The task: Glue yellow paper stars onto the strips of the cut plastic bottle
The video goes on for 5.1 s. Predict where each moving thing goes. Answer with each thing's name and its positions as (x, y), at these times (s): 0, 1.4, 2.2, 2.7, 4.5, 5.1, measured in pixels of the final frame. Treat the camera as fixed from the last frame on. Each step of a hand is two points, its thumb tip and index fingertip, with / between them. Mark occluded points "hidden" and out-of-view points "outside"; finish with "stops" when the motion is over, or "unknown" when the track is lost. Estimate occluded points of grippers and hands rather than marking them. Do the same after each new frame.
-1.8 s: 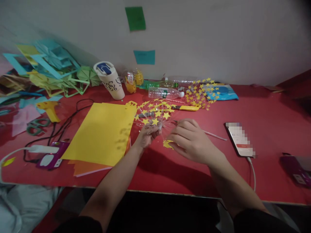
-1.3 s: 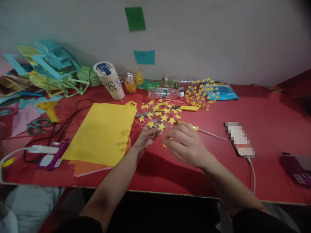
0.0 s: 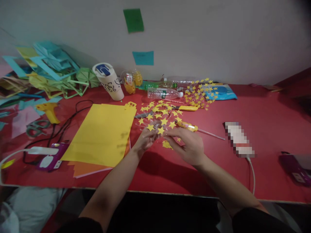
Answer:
right hand: (167, 137)/(162, 136) (165, 138)/(161, 135) (163, 147)/(161, 144) (164, 141)/(162, 145) (167, 139)/(162, 141) (165, 141)/(163, 138)

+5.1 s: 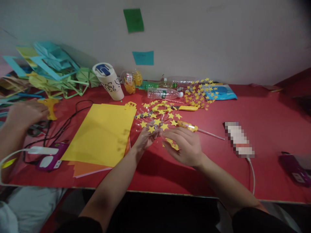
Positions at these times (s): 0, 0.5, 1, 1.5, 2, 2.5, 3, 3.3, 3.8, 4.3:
right hand: (165, 140)/(163, 138) (164, 141)/(163, 143) (168, 137)/(166, 138) (165, 138)/(160, 138) (166, 137)/(161, 137) (166, 139)/(161, 140) (165, 140)/(160, 136) (168, 139)/(165, 137) (164, 146)/(161, 143) (165, 143)/(164, 147)

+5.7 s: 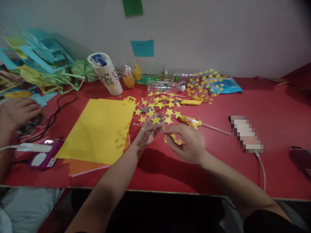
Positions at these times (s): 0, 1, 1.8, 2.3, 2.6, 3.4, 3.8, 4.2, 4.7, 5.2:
right hand: (167, 134)/(164, 136) (167, 134)/(161, 132) (169, 138)/(163, 136) (165, 135)/(163, 135) (166, 138)/(165, 138) (173, 130)/(169, 131) (169, 135)/(163, 135) (169, 133)/(163, 132) (168, 133)/(163, 133) (168, 135)/(162, 135)

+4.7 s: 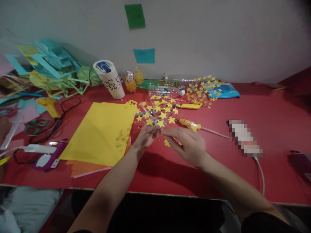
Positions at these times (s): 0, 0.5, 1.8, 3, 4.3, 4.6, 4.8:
left hand: (159, 126)/(156, 128) (159, 127)/(155, 128) (160, 127)/(156, 129) (160, 127)/(158, 125) stops
right hand: (167, 136)/(163, 136) (167, 138)/(162, 138) (166, 134)/(164, 127) (163, 135)/(162, 138) (166, 140)/(162, 142) (167, 138)/(162, 139) (169, 135)/(165, 136)

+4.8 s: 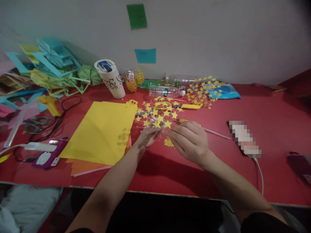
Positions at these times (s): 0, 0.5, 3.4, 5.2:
right hand: (170, 135)/(166, 136) (166, 138)/(160, 138) (163, 148)/(163, 139) (168, 137)/(164, 138)

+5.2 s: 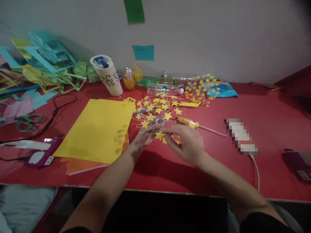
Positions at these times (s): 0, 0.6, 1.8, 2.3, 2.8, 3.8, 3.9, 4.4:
cut plastic bottle with yellow paper stars: (157, 118) (155, 114) (155, 114) (152, 114) (153, 114) stops
right hand: (165, 134)/(161, 134) (165, 133)/(161, 133) (161, 137)/(158, 133) (168, 141)/(164, 141) (171, 136)/(164, 134) (166, 134)/(161, 132) (167, 133)/(161, 134) (166, 136)/(160, 131)

